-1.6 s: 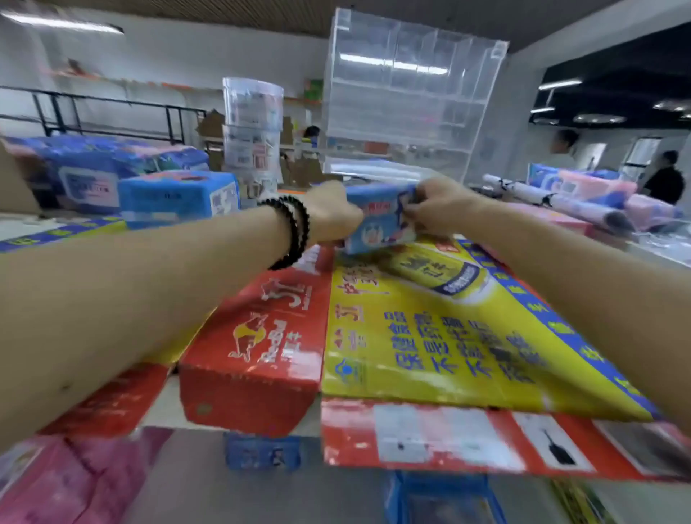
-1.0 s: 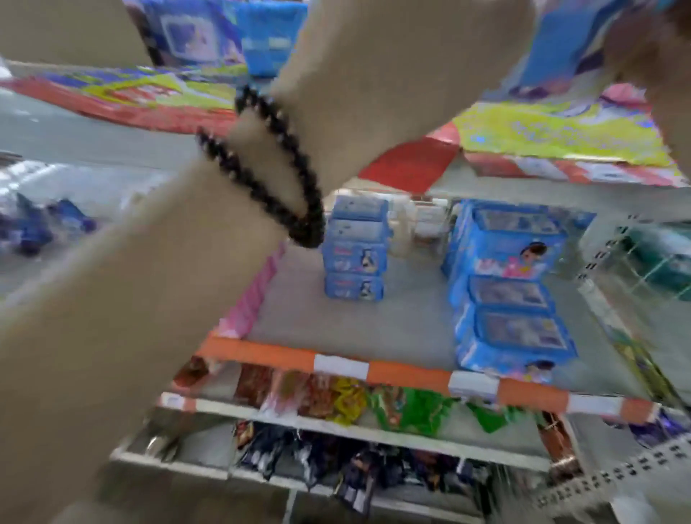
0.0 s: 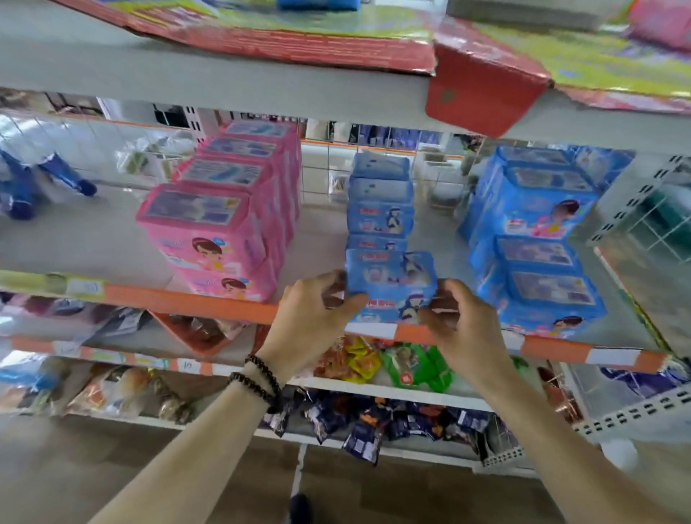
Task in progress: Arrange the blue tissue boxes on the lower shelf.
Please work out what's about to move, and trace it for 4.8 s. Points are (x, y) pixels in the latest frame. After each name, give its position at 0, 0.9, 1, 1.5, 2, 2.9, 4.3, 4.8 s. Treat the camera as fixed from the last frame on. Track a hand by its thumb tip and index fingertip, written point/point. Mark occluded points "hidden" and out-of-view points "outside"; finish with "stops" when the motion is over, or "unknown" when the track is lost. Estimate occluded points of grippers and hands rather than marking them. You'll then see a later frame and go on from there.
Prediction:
small light-blue tissue pack: (390, 284) (373, 267) stops
left hand: (364, 294)/(365, 287) (344, 284)/(344, 266) (344, 283)/(344, 268) (346, 285)/(339, 269) (357, 316)/(347, 284) (538, 407)/(497, 336) (496, 391)/(476, 301) (653, 326)/(611, 229)
right hand: (418, 309)/(425, 293) (393, 286)/(397, 289) (393, 286)/(397, 289) (395, 290)/(405, 284) (416, 312)/(437, 287) (599, 382)/(611, 317) (540, 383)/(583, 318) outside

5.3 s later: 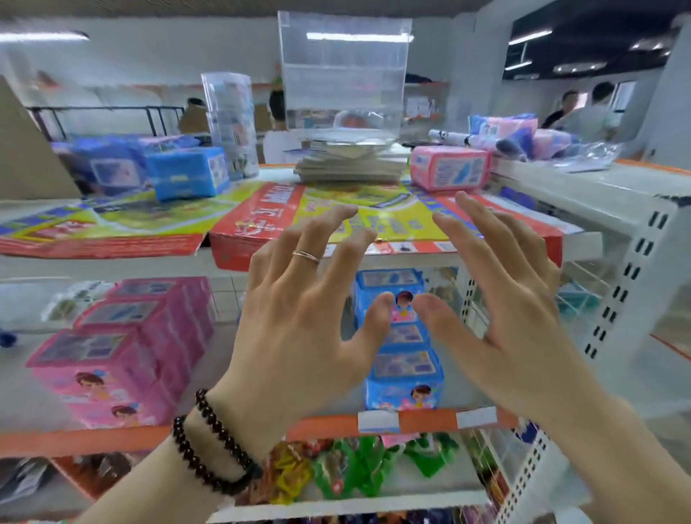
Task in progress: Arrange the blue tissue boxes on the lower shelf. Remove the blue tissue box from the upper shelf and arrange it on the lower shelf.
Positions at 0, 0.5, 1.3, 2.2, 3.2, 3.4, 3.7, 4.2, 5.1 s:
blue tissue pack with cartoon girl: (188, 173) (188, 173) (188, 173) (178, 171) (202, 119) (196, 122) (199, 202) (213, 380) (144, 471)
left hand: (383, 294)/(366, 236) (268, 218)/(240, 161) (37, 169)/(13, 119) (25, 171)/(3, 117) (112, 78)/(154, 126) (70, 46)/(175, 119) (132, 197)/(148, 199) (140, 410)/(177, 375) (70, 510)/(112, 467)
right hand: (421, 293)/(437, 218) (322, 200)/(327, 126) (125, 165)/(157, 126) (155, 175)/(164, 136) (210, 157)/(198, 75) (234, 195)/(209, 101) (250, 276)/(227, 169) (253, 416)/(284, 340) (152, 505)/(189, 424)

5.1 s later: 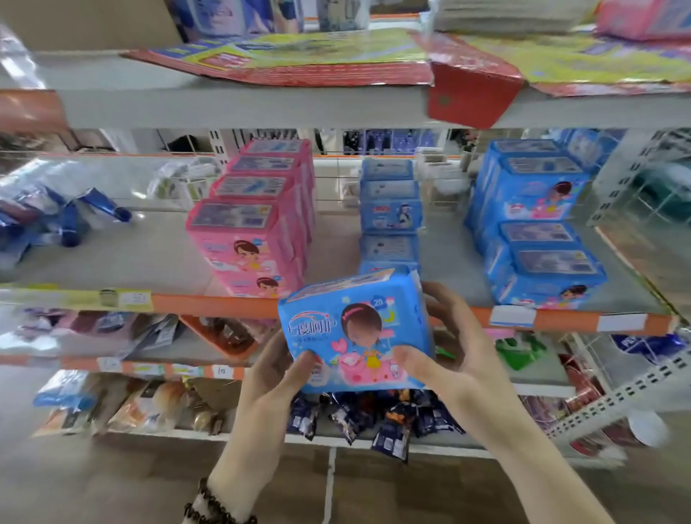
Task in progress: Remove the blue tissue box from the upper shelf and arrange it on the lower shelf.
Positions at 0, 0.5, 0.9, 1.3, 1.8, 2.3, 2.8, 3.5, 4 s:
blue tissue pack with cartoon girl: (356, 331) (303, 371) (346, 380) (483, 364) (620, 381) (601, 314) (574, 277) (568, 218) (552, 209)
left hand: (323, 355)/(318, 324) (275, 408)/(223, 356) (319, 434)/(272, 382) (449, 414)/(447, 353) (600, 386)/(586, 362) (575, 289)/(558, 286) (554, 252)/(543, 250) (551, 228)/(535, 207) (530, 221)/(520, 201)
right hand: (396, 360)/(414, 290) (357, 385)/(353, 301) (394, 397)/(391, 314) (540, 396)/(542, 340) outside/(676, 372) (660, 314)/(647, 313) (624, 281)/(615, 279) (614, 231)/(602, 224) (598, 217)/(587, 203)

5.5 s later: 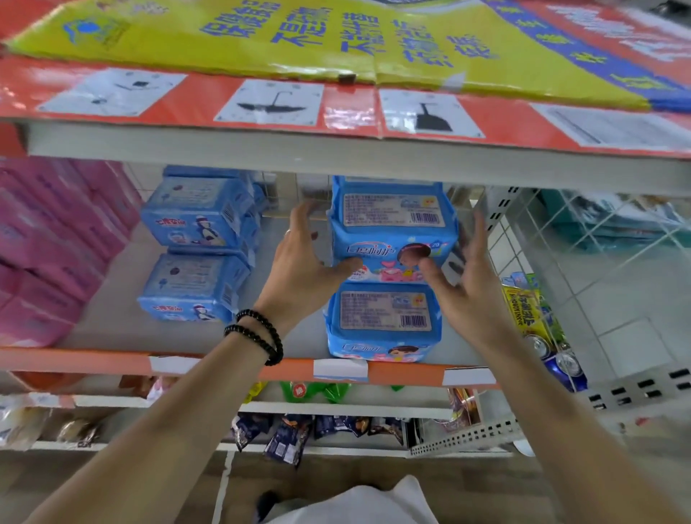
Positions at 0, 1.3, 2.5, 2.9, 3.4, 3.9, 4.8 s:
blue tissue pack with cartoon girl: (392, 229) (397, 237) (391, 235) (380, 251) stops
left hand: (361, 259)/(324, 206) (375, 272)/(342, 206) (359, 261)/(341, 228) (327, 270)/(322, 232) (306, 314)/(305, 257) (471, 469)/(442, 339) unknown
right hand: (423, 256)/(463, 206) (430, 263)/(440, 224) (437, 266)/(469, 226) (432, 294)/(472, 251) (409, 348)/(458, 296) (485, 448)/(558, 341) unknown

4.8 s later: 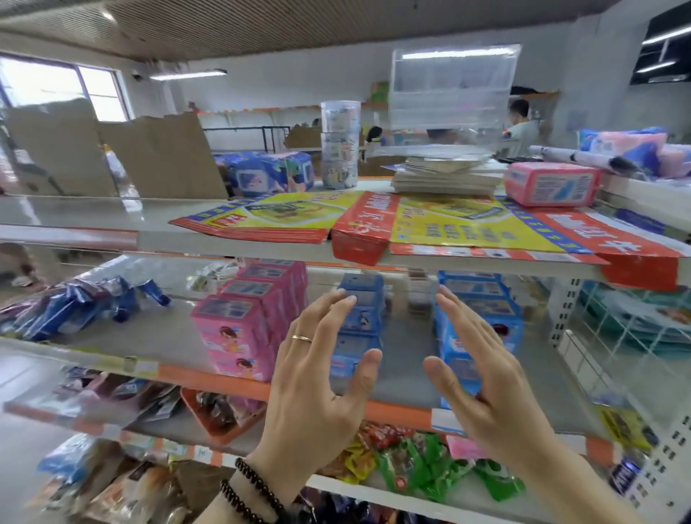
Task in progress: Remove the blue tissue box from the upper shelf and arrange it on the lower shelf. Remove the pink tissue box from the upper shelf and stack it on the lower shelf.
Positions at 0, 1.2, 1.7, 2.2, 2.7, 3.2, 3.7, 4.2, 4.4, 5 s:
pink tissue pack with cartoon girl: (551, 185) (551, 185) (551, 185) (551, 185) (551, 185) (552, 183) (547, 180) (523, 157) (516, 148) (502, 167)
left hand: (373, 347)/(355, 295) (366, 252)/(352, 208) (459, 178)/(448, 138) (487, 159)/(478, 130) (518, 170)/(506, 147) (549, 194)/(526, 173) (532, 192)/(527, 155) (494, 189)/(493, 130) (496, 181)/(490, 145) (482, 175)/(470, 141)
right hand: (428, 355)/(439, 291) (409, 245)/(433, 196) (480, 176)/(501, 128) (525, 145)/(549, 109) (553, 166)/(570, 144) (569, 191)/(574, 168) (560, 182)/(575, 154) (539, 156)/(575, 120) (529, 153)/(570, 101) (520, 173)/(573, 118)

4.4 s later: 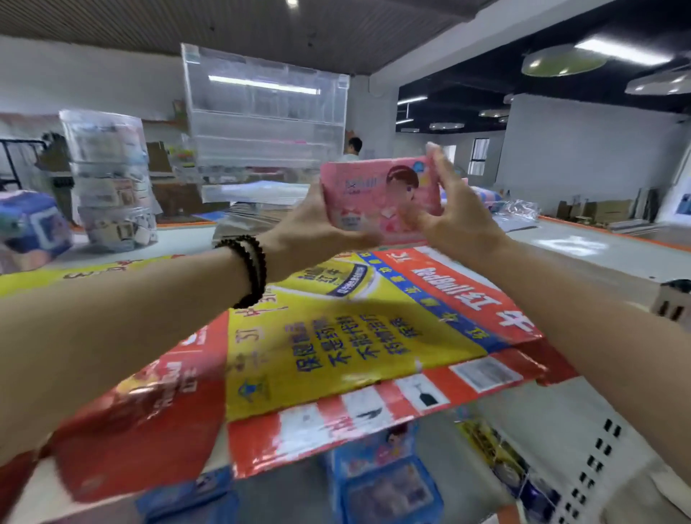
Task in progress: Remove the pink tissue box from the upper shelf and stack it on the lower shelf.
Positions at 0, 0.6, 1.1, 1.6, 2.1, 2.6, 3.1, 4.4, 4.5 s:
pink tissue pack with cartoon girl: (380, 201) (446, 269) hidden hidden hidden hidden outside outside outside
left hand: (368, 248)/(349, 196) (380, 269)/(345, 206) outside/(122, 446) unknown
right hand: (399, 209)/(429, 147) (434, 261)/(466, 174) (446, 504)/(462, 291) outside unknown

